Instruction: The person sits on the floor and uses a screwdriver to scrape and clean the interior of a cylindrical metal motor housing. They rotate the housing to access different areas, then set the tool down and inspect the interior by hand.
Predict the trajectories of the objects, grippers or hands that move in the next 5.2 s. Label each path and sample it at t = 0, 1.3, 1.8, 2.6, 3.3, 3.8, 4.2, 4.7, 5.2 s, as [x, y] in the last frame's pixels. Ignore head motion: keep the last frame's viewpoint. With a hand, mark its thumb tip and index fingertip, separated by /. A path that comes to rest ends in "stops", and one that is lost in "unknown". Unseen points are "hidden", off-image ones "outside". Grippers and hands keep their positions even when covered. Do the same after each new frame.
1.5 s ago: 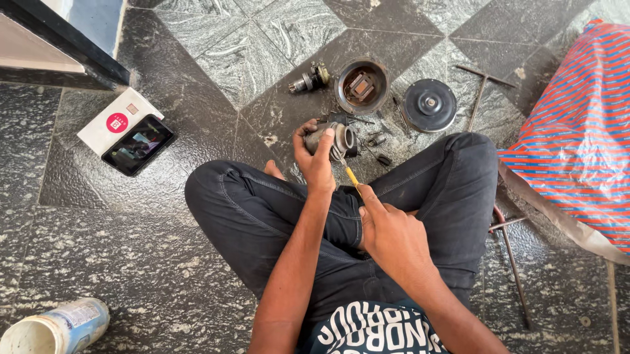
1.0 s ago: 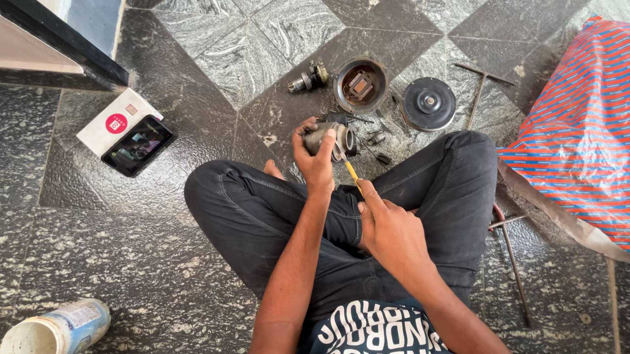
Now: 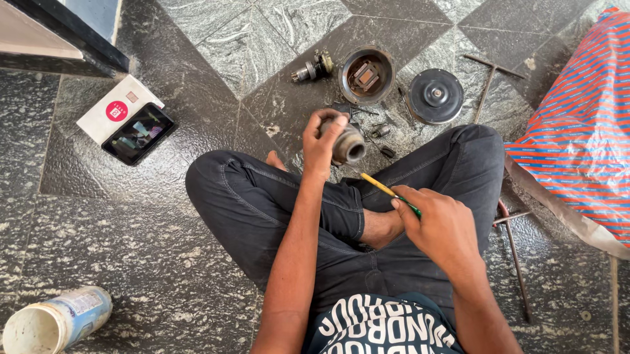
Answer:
grey metal motor housing: [343, 142] [341, 138] [339, 135] [349, 147] stops
green-handled screwdriver with yellow shaft: [384, 189] [372, 184] [372, 183] [381, 169] [393, 176] [383, 189] [390, 186] [392, 195] [393, 202]
left hand: [341, 122]/[338, 115] [330, 117]/[331, 113] [331, 116]/[327, 112] [318, 113]/[339, 120] [330, 117]/[351, 126] [330, 116]/[348, 124] [323, 116]/[340, 119] [323, 111]/[345, 118] [332, 113]/[352, 125]
right hand: [396, 203]/[397, 190] [383, 196]/[380, 183] [382, 195]/[381, 183] [379, 179]/[393, 158] [369, 164]/[367, 159] [361, 174]/[358, 167] [366, 169]/[366, 162] [372, 187]/[372, 177] [379, 196]/[371, 186]

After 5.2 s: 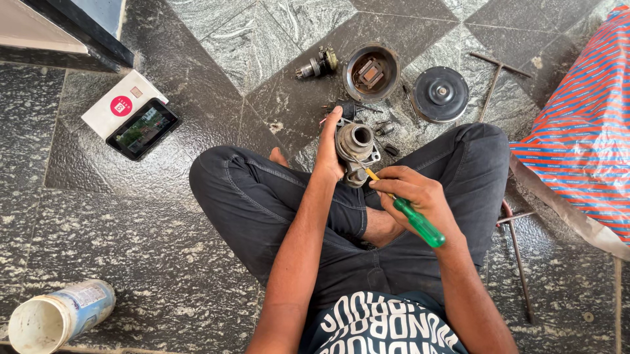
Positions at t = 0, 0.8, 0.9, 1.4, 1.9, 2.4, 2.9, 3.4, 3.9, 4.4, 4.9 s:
grey metal motor housing: [355, 146] [361, 149] [361, 148] [361, 151] [360, 152] [363, 150] [361, 152] [362, 153] [346, 127] stops
green-handled screwdriver with yellow shaft: [396, 200] [379, 197] [380, 197] [396, 188] [393, 191] [388, 191] [394, 189] [400, 187] [461, 172] [411, 183] [392, 186]
left hand: [336, 110]/[356, 123] [340, 115]/[356, 124] [339, 114]/[357, 126] [347, 115]/[363, 130] [346, 115]/[358, 120] [347, 115]/[359, 117] [347, 115]/[359, 122] [352, 115]/[360, 118] [384, 128]/[366, 116] [326, 101]/[330, 105] [325, 103]/[331, 106]
right hand: [382, 193]/[374, 184] [366, 189]/[363, 179] [367, 188]/[363, 178] [373, 180]/[371, 172] [374, 185]/[370, 178] [372, 184]/[367, 174] [373, 182]/[371, 173] [379, 185]/[374, 176] [443, 160]/[444, 155] [398, 175]/[398, 160] [381, 180]/[377, 166]

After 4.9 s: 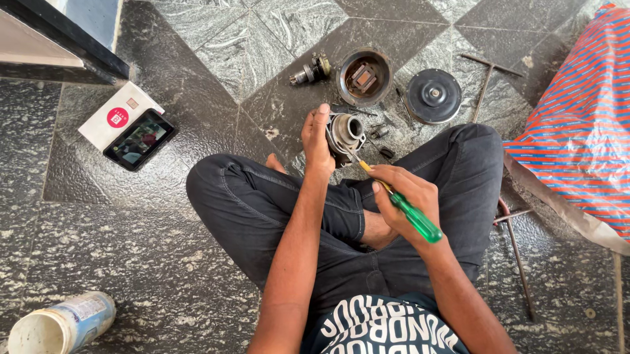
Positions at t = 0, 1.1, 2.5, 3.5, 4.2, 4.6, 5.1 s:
grey metal motor housing: [344, 136] [350, 141] [356, 150] [348, 146] [355, 151] [356, 149] [350, 141]
green-handled screwdriver with yellow shaft: [388, 189] [395, 189] [396, 192] [406, 184] [407, 186] [409, 185] [400, 182]
left hand: [320, 108]/[326, 111] [340, 116]/[342, 115] [357, 118]/[357, 125] [335, 114]/[348, 120] [351, 117]/[354, 124] [349, 115]/[354, 121] [329, 110]/[343, 115]
right hand: [376, 183]/[373, 169] [382, 189]/[375, 176] [387, 196]/[386, 183] [389, 178]/[398, 180] stops

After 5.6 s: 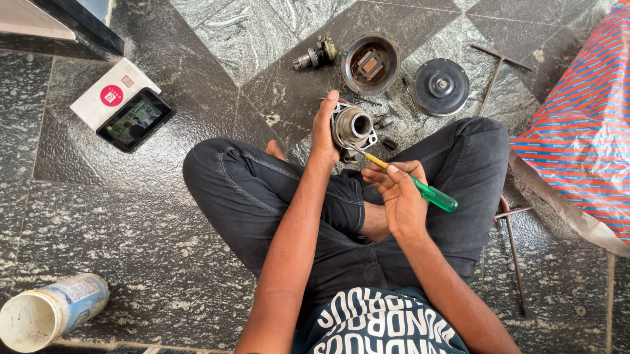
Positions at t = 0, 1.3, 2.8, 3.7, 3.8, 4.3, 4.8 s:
grey metal motor housing: [351, 129] [326, 121] [360, 144] [357, 136] stops
green-handled screwdriver with yellow shaft: [399, 173] [393, 145] [408, 182] [398, 183] [389, 189] [387, 187] [396, 183]
left hand: [332, 96]/[345, 103] [288, 99]/[304, 100] [357, 108]/[363, 116] [338, 100]/[353, 110] [337, 100]/[352, 110] [339, 101]/[353, 110] [342, 102]/[353, 109]
right hand: [394, 167]/[396, 166] [385, 138]/[388, 134] [395, 174]/[395, 170] [378, 170]/[384, 166] [371, 175]/[379, 173] [372, 178]/[377, 172] [379, 176]/[385, 170]

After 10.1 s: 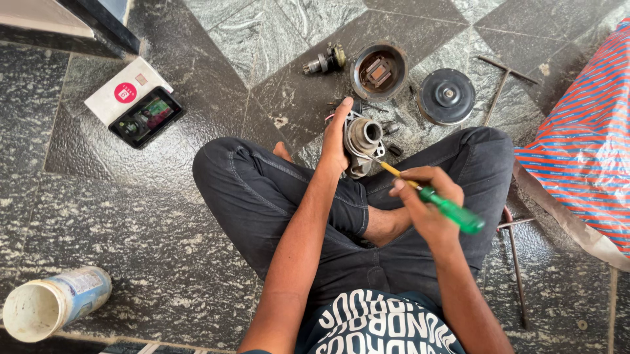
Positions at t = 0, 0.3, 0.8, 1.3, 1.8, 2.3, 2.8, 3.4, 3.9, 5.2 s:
green-handled screwdriver with yellow shaft: [419, 189] [396, 197] [394, 200] [388, 201] [388, 197] [389, 199] [386, 200] [385, 198] [381, 197] [393, 189]
left hand: [344, 103]/[356, 108] [339, 98]/[348, 108] [344, 104]/[360, 121] [352, 109]/[360, 119] [358, 108]/[366, 122] [360, 112]/[366, 120] [355, 108]/[362, 117] [355, 107]/[365, 123] [356, 108]/[366, 124] [356, 109]/[368, 128]
right hand: [398, 181]/[404, 174] [381, 192]/[385, 182] [385, 198]/[390, 186] [380, 205]/[382, 191] [381, 202]/[381, 188] [381, 201]/[383, 189] [378, 205]/[380, 192] [375, 203]/[377, 189] [375, 203]/[376, 187] [384, 188]/[384, 180]

